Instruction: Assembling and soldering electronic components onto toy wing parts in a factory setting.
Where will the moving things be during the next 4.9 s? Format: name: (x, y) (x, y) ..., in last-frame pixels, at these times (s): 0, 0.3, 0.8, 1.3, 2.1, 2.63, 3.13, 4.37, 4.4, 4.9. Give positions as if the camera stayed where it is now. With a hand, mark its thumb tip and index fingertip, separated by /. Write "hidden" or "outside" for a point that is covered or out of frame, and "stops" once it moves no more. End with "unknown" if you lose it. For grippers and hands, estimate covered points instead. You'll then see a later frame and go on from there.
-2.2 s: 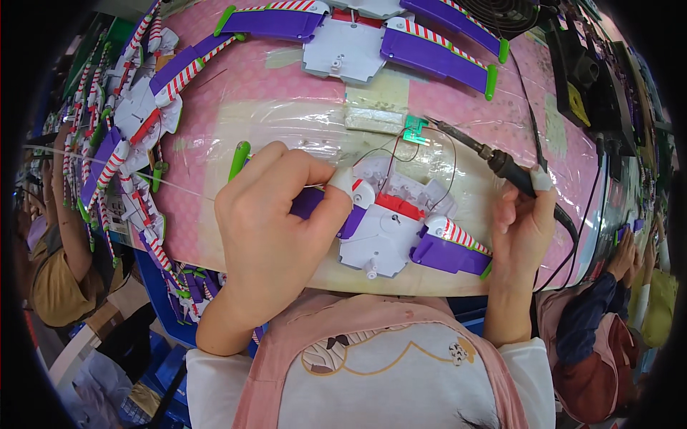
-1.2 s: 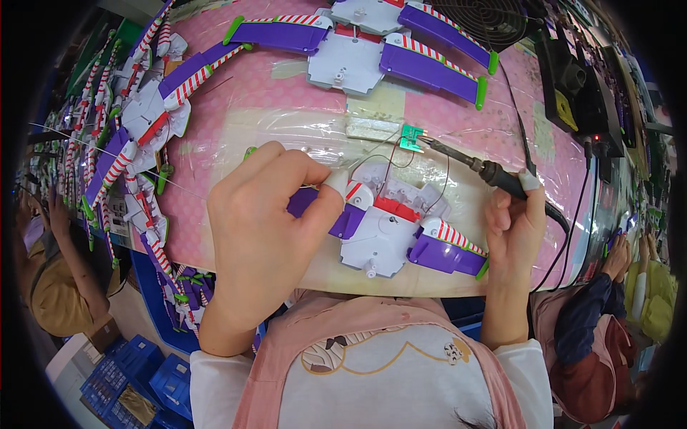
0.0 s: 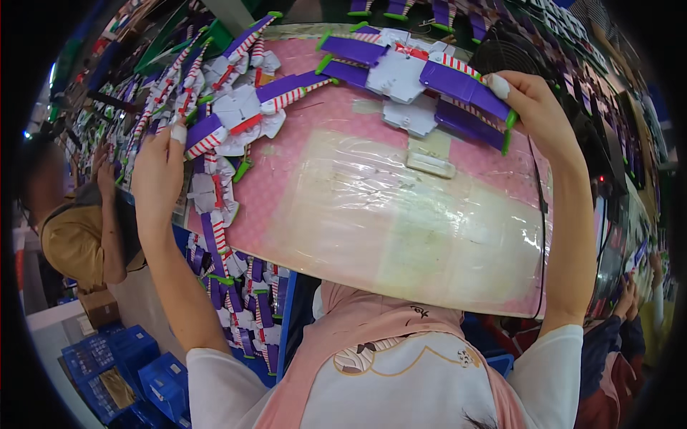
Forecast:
solder wire: hidden hidden hidden (270, 215) (311, 198) (340, 186) (344, 200) (308, 141) (314, 143) (389, 163)
purple and white toy wing: (399, 71) (379, 76) stops
purple and white toy wing: (243, 114) (249, 133) (436, 268) (438, 272) (426, 270) (428, 263) (425, 263) (435, 258) (434, 256) (432, 250)
left hand: (181, 127)/(177, 115) (197, 192)/(196, 149) (331, 274)/(352, 281) (342, 235)/(338, 225) (413, 202)/(423, 194) (406, 220)/(411, 202) (413, 229)/(411, 215) (417, 227)/(429, 211) (419, 224)/(427, 210) (424, 212)/(424, 201)
right hand: (492, 81)/(482, 88) (446, 211)/(428, 211) (490, 287)/(489, 270) (412, 218)/(406, 211) (441, 268)/(443, 255) (440, 238)/(440, 227) (433, 233)/(431, 227) (485, 210)/(472, 236) (501, 210)/(486, 237) (477, 232)/(478, 221)

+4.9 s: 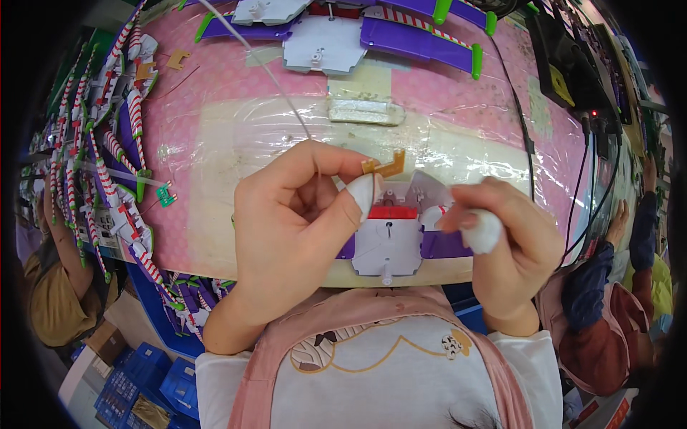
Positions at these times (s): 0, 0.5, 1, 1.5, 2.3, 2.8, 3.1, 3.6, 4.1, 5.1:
soldering iron: hidden hidden hidden hidden hidden hidden (583, 95) (491, 154) (491, 160) (481, 161)
solder wire: (301, 123) (300, 130) (306, 132) (376, 144) (267, 164) (213, 178) (178, 190) (199, 181) (192, 183) (191, 179)
purple and white toy wing: (389, 236) (387, 236) (392, 237) (394, 239) (374, 211) (389, 221) stops
left hand: (367, 185)/(365, 168) (376, 193)/(368, 172) (374, 197)/(366, 176) (368, 205)/(378, 182) (402, 211)/(415, 182) (364, 152)/(360, 119) (320, 183)/(311, 184) (331, 180)/(323, 173) (326, 182)/(315, 181) (326, 175)/(313, 172)
right hand: (454, 205)/(454, 187) (423, 188)/(421, 181) (423, 193)/(428, 177) (417, 188)/(416, 178) (450, 176)/(442, 195) (555, 76)/(526, 65) (625, 134)/(611, 116) (542, 162)/(524, 163) (540, 164)/(531, 178) (534, 163)/(526, 178)

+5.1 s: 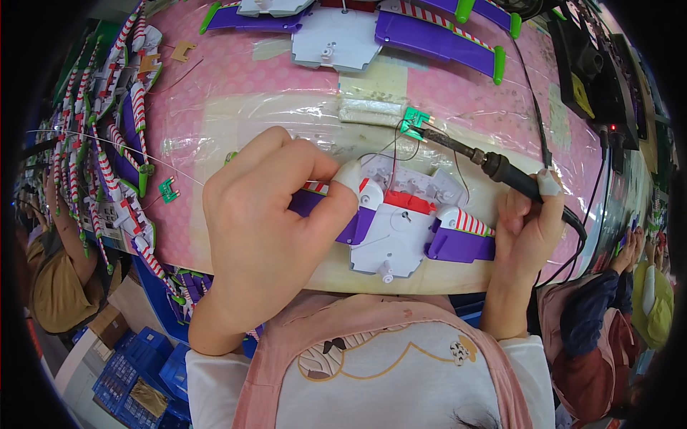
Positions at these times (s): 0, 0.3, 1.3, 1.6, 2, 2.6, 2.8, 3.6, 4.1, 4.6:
soldering iron: (496, 167) (510, 166) (591, 109) (606, 96) stops
solder wire: (191, 179) (187, 176) hidden hidden (166, 109) hidden hidden hidden hidden hidden
purple and white toy wing: (274, 5) (274, 5) (296, 12) outside outside outside (366, 12) outside (505, 401) (434, 293)
purple and white toy wing: (397, 231) (397, 231) outside outside outside outside outside outside outside (440, 293)
stack of purple toy wings: (337, 34) (337, 34) (337, 34) (337, 34) (337, 34) (337, 34) (337, 34) (352, 9) (496, 404) (431, 297)
left hand: (334, 178)/(320, 175) (331, 177)/(315, 177) (98, 238)/(128, 144) (170, 129)/(194, 98) (221, 137)/(248, 129) (219, 143)/(257, 145) (200, 147)/(234, 147) unknown
right hand: (550, 174)/(541, 190) (563, 179)/(551, 192) (363, 17)/outside (387, 5)/outside (493, 13)/outside (486, 48)/(506, 2) (469, 75)/(481, 34) (418, 57)/(431, 36) (463, 405)/(467, 417) (410, 283)/(409, 298)

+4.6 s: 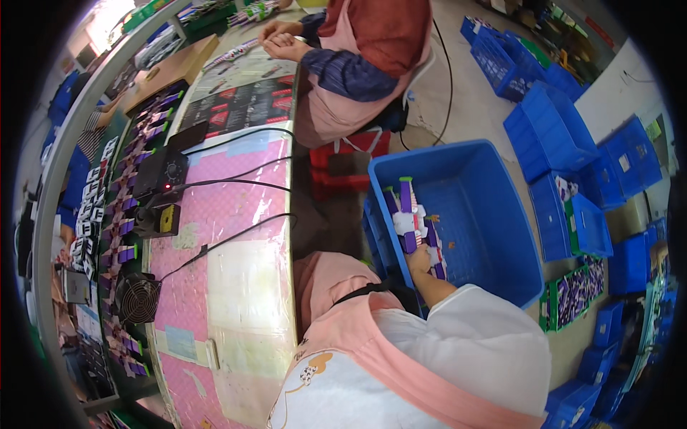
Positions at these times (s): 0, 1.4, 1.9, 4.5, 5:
stack of purple toy wings: (412, 228) (450, 151) stops
large blue plastic bin: (456, 225) (463, 226) (493, 220) (513, 199) (483, 143)
right hand: (404, 253)/(422, 247) (427, 239)/(430, 235) (468, 232)/(470, 228) (475, 254)/(479, 257) (487, 200)/(488, 202)

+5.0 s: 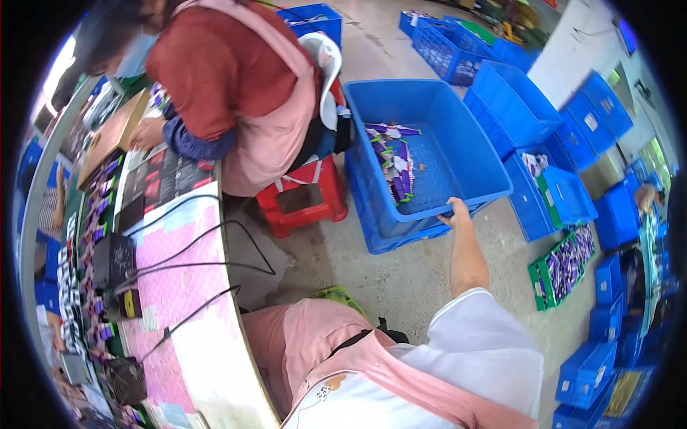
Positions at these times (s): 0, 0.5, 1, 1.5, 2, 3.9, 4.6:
large blue plastic bin: (424, 150) (421, 154) (414, 156) (413, 153) (407, 144) stops
right hand: (445, 201)/(447, 202) (458, 212)/(457, 213) (466, 203)/(468, 209) (467, 214)/(477, 213) (435, 293)/(438, 279) (240, 135)/(239, 122) (143, 142)/(140, 135)

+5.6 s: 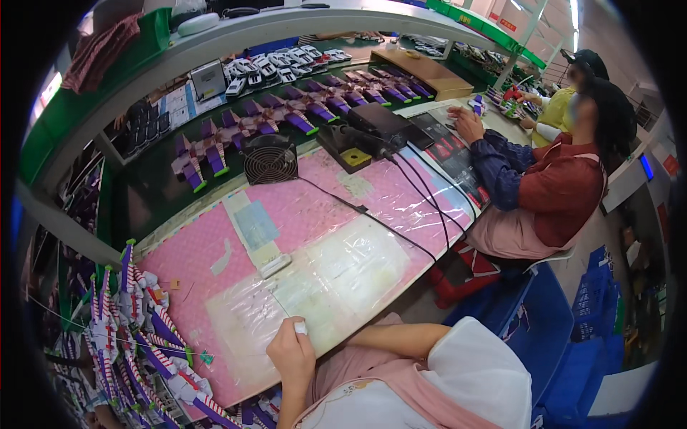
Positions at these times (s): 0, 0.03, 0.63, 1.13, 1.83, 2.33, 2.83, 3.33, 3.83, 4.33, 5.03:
solder wire: (281, 306) (281, 306) (273, 318) (267, 328) hidden hidden hidden hidden hidden (255, 309) (251, 320)
purple and white toy wing: (188, 382) (188, 382) (188, 382) (188, 382) (188, 382) (184, 377) (339, 318) (311, 316) (313, 315) (305, 318) (307, 320)
left hand: (299, 334)/(302, 324) (298, 334)/(301, 324) (286, 332)/(288, 329) (295, 350)/(293, 334) (304, 338)/(304, 322) (229, 419)/(209, 409) (235, 351)/(231, 340) (243, 339)/(239, 331) (307, 315)/(297, 291) (279, 315)/(271, 307) (290, 323)/(282, 316)
right hand: (311, 328)/(308, 319) (308, 330)/(305, 321) (288, 342)/(283, 335) (296, 371)/(291, 364) (344, 364)/(339, 359) (310, 378)/(313, 389) (379, 297)/(366, 285) (314, 300)/(302, 297) (312, 299)/(304, 294) (303, 303)/(298, 296) (301, 305)/(300, 306)

